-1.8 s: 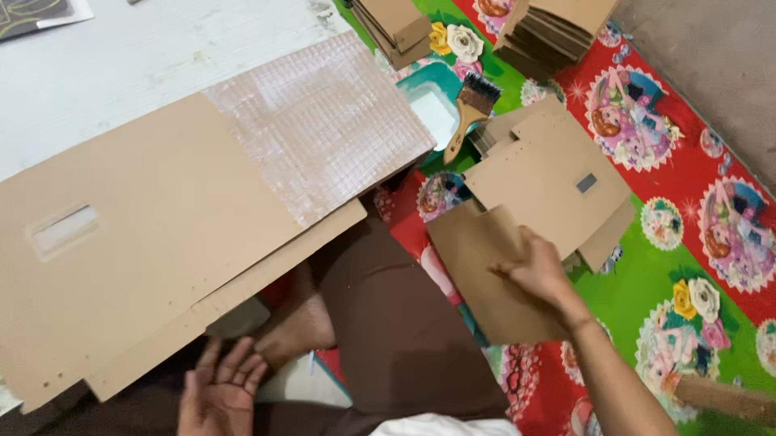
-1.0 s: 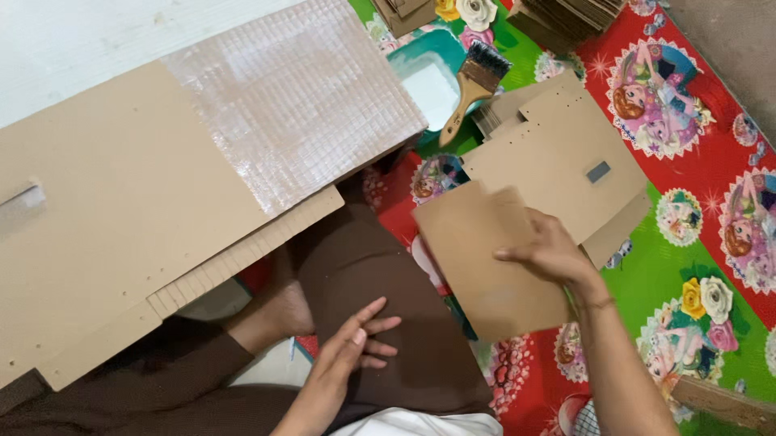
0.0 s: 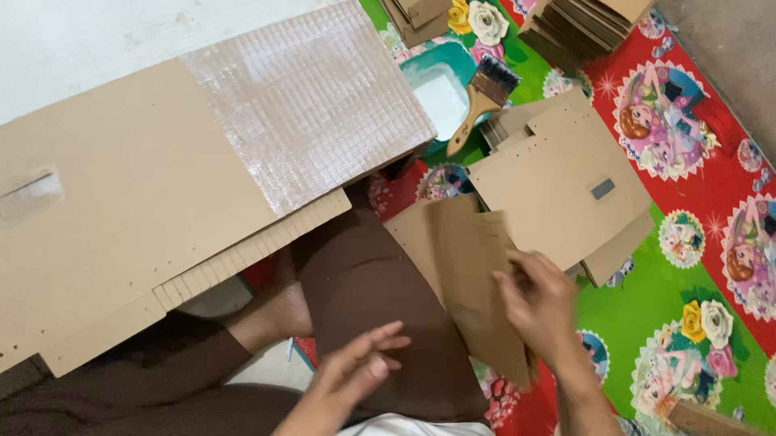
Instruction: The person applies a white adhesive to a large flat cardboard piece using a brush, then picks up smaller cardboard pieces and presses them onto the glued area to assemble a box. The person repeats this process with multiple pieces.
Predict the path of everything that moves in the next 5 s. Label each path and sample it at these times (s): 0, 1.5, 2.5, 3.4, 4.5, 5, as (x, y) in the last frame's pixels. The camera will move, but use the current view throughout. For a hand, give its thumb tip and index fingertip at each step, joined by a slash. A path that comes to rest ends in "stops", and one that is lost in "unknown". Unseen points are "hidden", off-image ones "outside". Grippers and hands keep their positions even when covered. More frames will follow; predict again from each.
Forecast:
folded cardboard sleeve: (479, 285) (529, 206) hidden hidden (456, 232) (456, 232)
folded cardboard sleeve with punched flap: hidden (401, 333) (423, 339) (405, 357) (390, 361) (407, 343)
left hand: (384, 366)/(397, 322) (292, 363)/(326, 315) (343, 349)/(342, 303) (309, 372)/(290, 357) (353, 357)/(364, 377) (359, 310)/(382, 290)
right hand: (493, 273)/(502, 255) (567, 274)/(559, 244) (519, 333)/(510, 315) (508, 340)/(497, 323) (460, 320)/(475, 360) (451, 285)/(474, 329)

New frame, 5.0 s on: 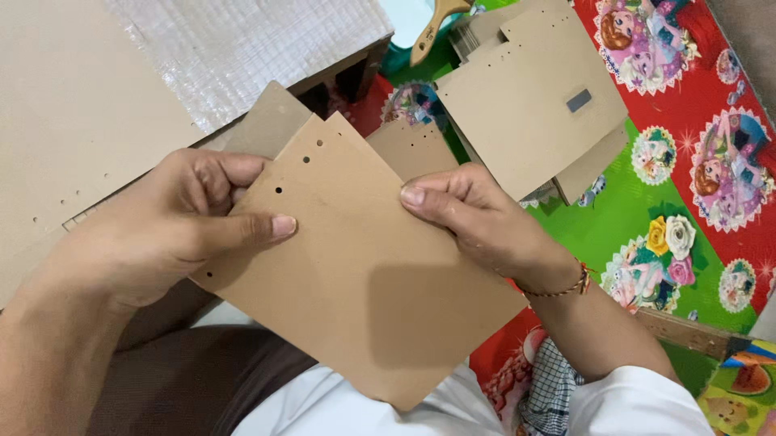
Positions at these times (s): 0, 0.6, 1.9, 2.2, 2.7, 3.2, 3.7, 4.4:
folded cardboard sleeve with punched flap: (358, 260) (395, 247) (407, 219) (418, 211) (655, 138) (417, 196) hidden hidden
stack of folded cardboard sleeves: (415, 153) (415, 153) (415, 153) (415, 153) (415, 153) (414, 200) (407, 194) (416, 178)
left hand: (299, 227)/(329, 207) (352, 230)/(384, 202) (352, 220)/(372, 170) (355, 216)/(373, 181) (326, 221)/(344, 161) (401, 187)/(389, 204) (392, 191)/(384, 208) (402, 186)/(397, 197)
right hand: (404, 193)/(431, 240) (459, 231)/(451, 212) (361, 320)/(365, 281) (399, 296)/(393, 270) (681, 210)/(703, 214) (453, 187)/(458, 173) (407, 195)/(441, 164) (445, 212)/(460, 180)

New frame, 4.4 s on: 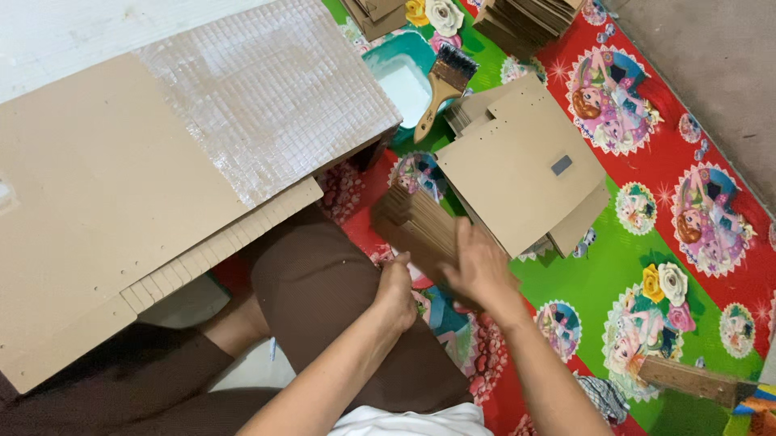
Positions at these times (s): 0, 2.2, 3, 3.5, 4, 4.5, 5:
stack of folded cardboard sleeves: (422, 236) (611, 53) (575, 54) (556, 46) (556, 46) hidden hidden
glued cardboard sheet with window: (152, 170) (152, 170) (152, 170) (152, 170) (152, 170) (152, 170) outside
right hand: (450, 267)/(462, 237) (610, 67)/(620, 77) (597, 68)/(612, 67) (456, 134)/(439, 124) (364, 184)/(352, 141) (349, 225)/(332, 222) outside

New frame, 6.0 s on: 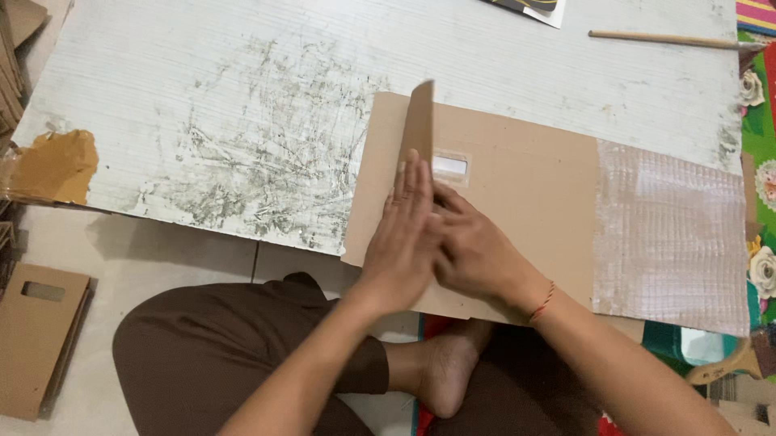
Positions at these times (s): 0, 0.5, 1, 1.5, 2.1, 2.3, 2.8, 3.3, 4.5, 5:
glued cardboard sheet with window: (558, 224) (557, 226) (537, 198) (502, 213) (445, 218) (441, 223) (439, 226) (441, 257) (30, 353) (30, 353)
glued cardboard sheet with window: (373, 170) (373, 170) (373, 170) (373, 170) (373, 170) (373, 170) (373, 170) (373, 170) (373, 170) (573, 243)
left hand: (430, 210)/(419, 158) (433, 219)/(436, 211) (451, 229)/(467, 195) (401, 243)/(419, 210) (391, 244)/(404, 201) (415, 332)/(424, 263) (382, 304)/(420, 274) (387, 338)/(420, 303) (117, 282)/(129, 255) (342, 158)/(373, 176)
right hand: (428, 228)/(410, 217) (405, 128)/(396, 90) (467, 415)/(446, 399) (616, 244)/(607, 256) (435, 216)/(455, 168) (439, 205)/(461, 158) (424, 135)/(444, 86) (494, 425)/(466, 382) (434, 245)/(419, 208) (432, 247)/(411, 207)

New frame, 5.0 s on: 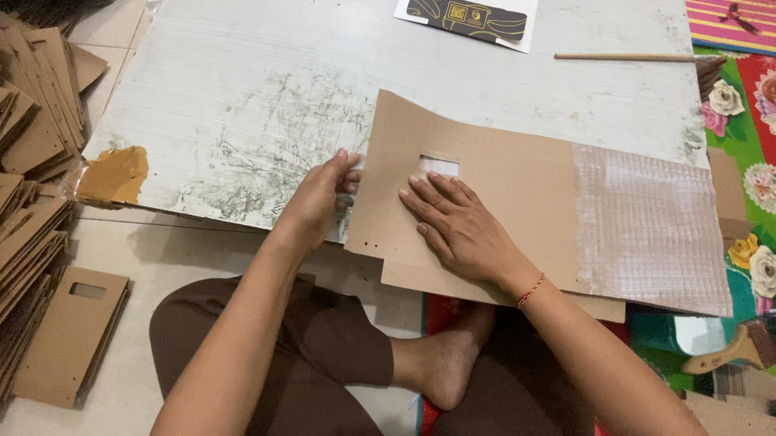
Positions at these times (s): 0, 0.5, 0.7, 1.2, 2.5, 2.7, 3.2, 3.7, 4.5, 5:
glued cardboard sheet with window: (533, 212) (537, 213) (548, 214) (544, 211) (424, 219) (425, 220) (422, 217) (425, 213) outside (57, 345)
left hand: (341, 150)/(368, 169) (351, 167)/(376, 151) (451, 207)/(421, 168) (414, 203)/(411, 178) (380, 229)/(384, 193) (406, 283)/(412, 235) (396, 313)/(413, 256) (388, 286)/(417, 249) outside/(20, 405) (99, 278)/(112, 265)
right hand: (420, 227)/(401, 195) (419, 226)/(398, 197) (463, 188)/(444, 172) (410, 215)/(388, 187) (425, 235)/(432, 182) (427, 228)/(434, 182) (390, 184)/(422, 117) (420, 376)/(398, 324) (510, 317)/(506, 285) (437, 237)/(426, 210)

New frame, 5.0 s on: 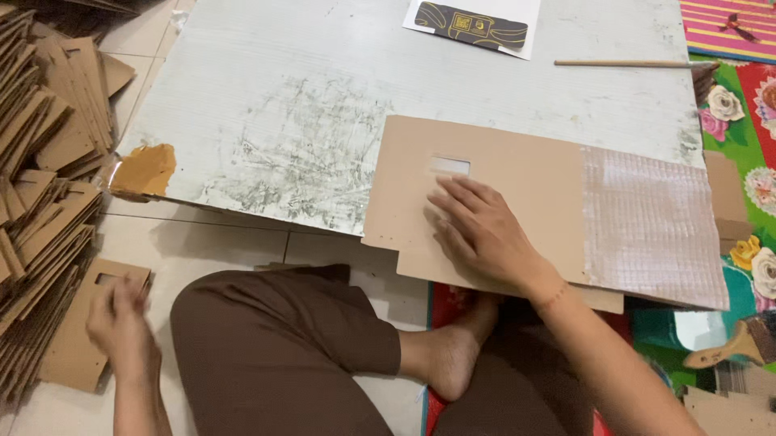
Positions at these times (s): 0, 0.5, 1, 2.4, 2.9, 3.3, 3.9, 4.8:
glued cardboard sheet with window: (91, 325) (107, 316) stops
glued cardboard sheet with window: (540, 208) (536, 210) (546, 217) (488, 214) (445, 213) (445, 219) (444, 225) (445, 336)
left hand: (129, 264)/(140, 254) (371, 151)/(363, 149) (408, 190)/(411, 158) (414, 221)/(413, 201) (392, 224)/(398, 190) (411, 257)/(421, 220) (402, 286)/(422, 238) (288, 368)/(319, 345)
right hand: (442, 227)/(431, 202) (429, 222)/(414, 193) (432, 222)/(414, 196) (554, 271)/(556, 224) (436, 230)/(436, 185) (434, 224)/(433, 185) (421, 144)/(417, 114) (495, 346)/(471, 315)

